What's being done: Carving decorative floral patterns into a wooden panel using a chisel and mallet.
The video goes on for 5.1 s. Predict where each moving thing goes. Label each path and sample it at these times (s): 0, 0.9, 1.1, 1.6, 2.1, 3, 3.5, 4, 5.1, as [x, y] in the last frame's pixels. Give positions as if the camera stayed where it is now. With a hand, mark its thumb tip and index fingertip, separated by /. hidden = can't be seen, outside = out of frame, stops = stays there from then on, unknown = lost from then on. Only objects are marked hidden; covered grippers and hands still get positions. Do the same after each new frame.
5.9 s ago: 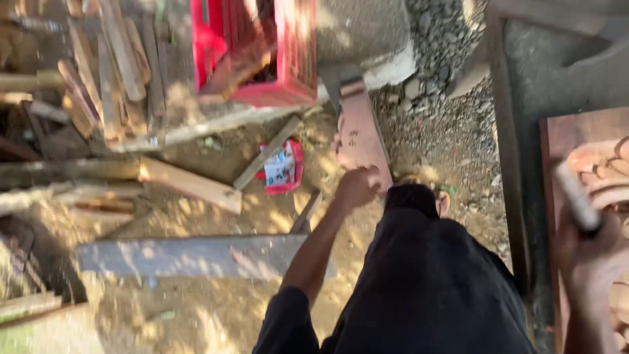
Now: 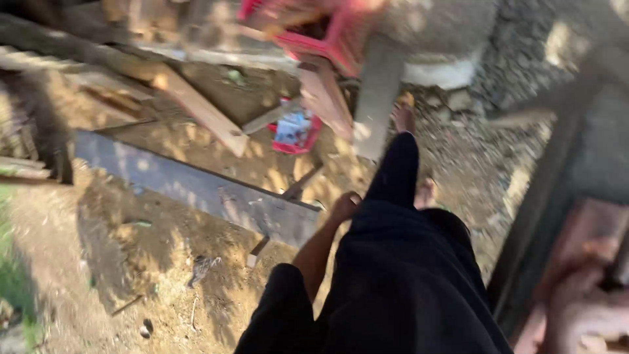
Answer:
flat chisel with wooden handle: hidden [561, 308] [536, 332] [511, 353] outside outside outside outside outside
left hand: [364, 205]/[361, 203] [407, 185]/[415, 191] [485, 181]/[487, 186] [533, 326]/[536, 335] outside outside outside outside outside

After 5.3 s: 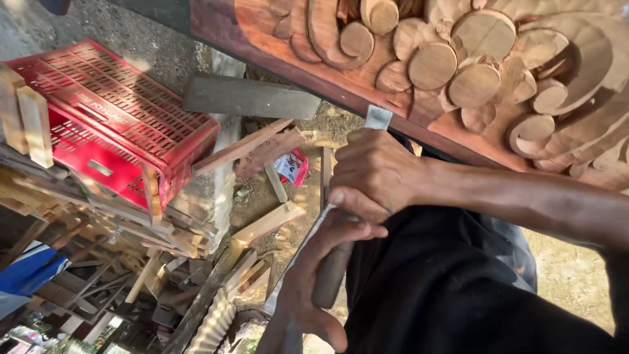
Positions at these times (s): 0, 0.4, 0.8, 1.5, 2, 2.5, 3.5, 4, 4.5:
flat chisel with wooden handle: [350, 211] [342, 197] [337, 200] [329, 183] [325, 190] [370, 228] [348, 203] [348, 203] [363, 199]
left hand: [340, 346]/[370, 234] [333, 279]/[356, 226] [332, 269]/[348, 233] [269, 303]/[289, 238] [277, 272]/[304, 218] [351, 337]/[363, 256] [343, 276]/[360, 237] [346, 279]/[362, 233] [357, 277]/[376, 229]
right hand: [335, 203]/[358, 197] [326, 183]/[348, 186] [322, 191]/[347, 186] [315, 176]/[342, 168] [320, 162]/[344, 159] [360, 215]/[377, 207] [336, 196]/[357, 187] [339, 190]/[362, 186] [348, 192]/[371, 188]

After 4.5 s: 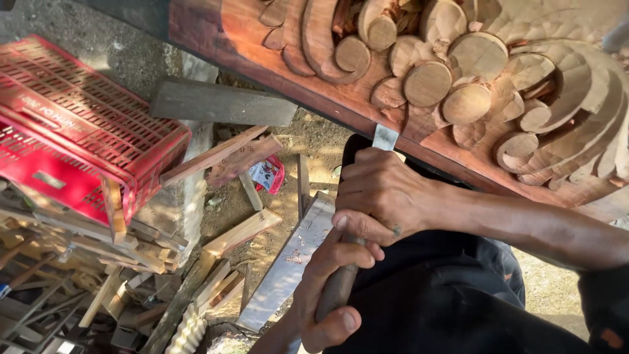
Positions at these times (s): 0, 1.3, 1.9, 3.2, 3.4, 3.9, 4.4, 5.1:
flat chisel with wooden handle: [356, 228] [367, 215] [371, 197] [403, 256] [361, 227] [365, 216] [367, 205] [372, 192]
left hand: [353, 313]/[370, 259] [370, 262]/[368, 254] [370, 255]/[371, 247] [395, 307]/[386, 286] [360, 276]/[355, 243] [356, 258]/[357, 245] [362, 250]/[358, 242] [364, 244]/[362, 241]
right hand: [340, 221]/[362, 214] [347, 220]/[368, 215] [351, 225]/[377, 213] [375, 270]/[397, 256] [341, 258]/[369, 228] [341, 235]/[367, 220] [343, 225]/[366, 215] [352, 219]/[376, 210]

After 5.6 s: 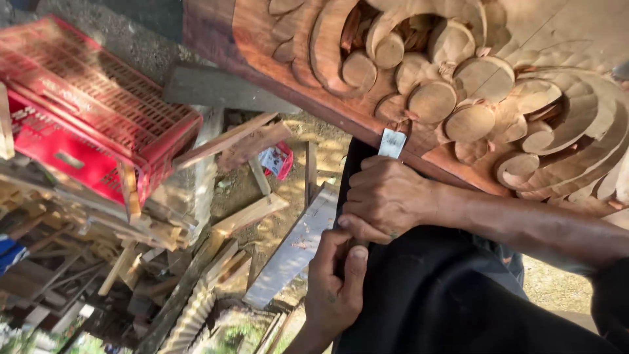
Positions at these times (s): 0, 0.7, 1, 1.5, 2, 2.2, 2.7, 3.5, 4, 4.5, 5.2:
flat chisel with wooden handle: [366, 205] [370, 190] [370, 210] [377, 203] [462, 220] [388, 237] [361, 228] [374, 211] [407, 257] [357, 220] [354, 204]
left hand: [359, 246]/[358, 244] [365, 240]/[363, 227] [365, 270]/[355, 265] [383, 281]/[371, 285] [443, 296]/[430, 302] [378, 349]/[396, 266] [346, 341]/[379, 256] [375, 284]/[384, 249] [392, 348]/[408, 315] [352, 289]/[368, 247] [345, 284]/[364, 244]
right hand: [345, 224]/[371, 216] [352, 214]/[376, 205] [349, 216]/[376, 208] [357, 203]/[382, 190] [407, 234]/[432, 225] [374, 230]/[404, 227] [348, 217]/[373, 213] [363, 211]/[385, 201] [383, 270]/[400, 254] [346, 206]/[370, 200] [344, 199]/[368, 192]

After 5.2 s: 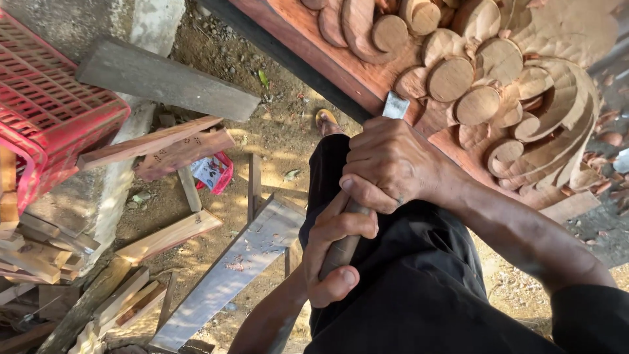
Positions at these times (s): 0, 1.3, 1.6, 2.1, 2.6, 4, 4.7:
flat chisel with wooden handle: [364, 192] [376, 209] [389, 203] [447, 232] [383, 231] [401, 187] [393, 215]
left hand: [354, 280]/[374, 236] [377, 294]/[389, 251] [399, 286]/[403, 245] [415, 341]/[439, 306] [398, 313]/[399, 266] [395, 283]/[410, 241] [397, 302]/[407, 260]
right hand: [349, 187]/[373, 183] [360, 204]/[383, 197] [368, 203]/[395, 191] [425, 258]/[427, 236] [374, 205]/[394, 208] [383, 197]/[415, 189] [375, 217]/[396, 210]

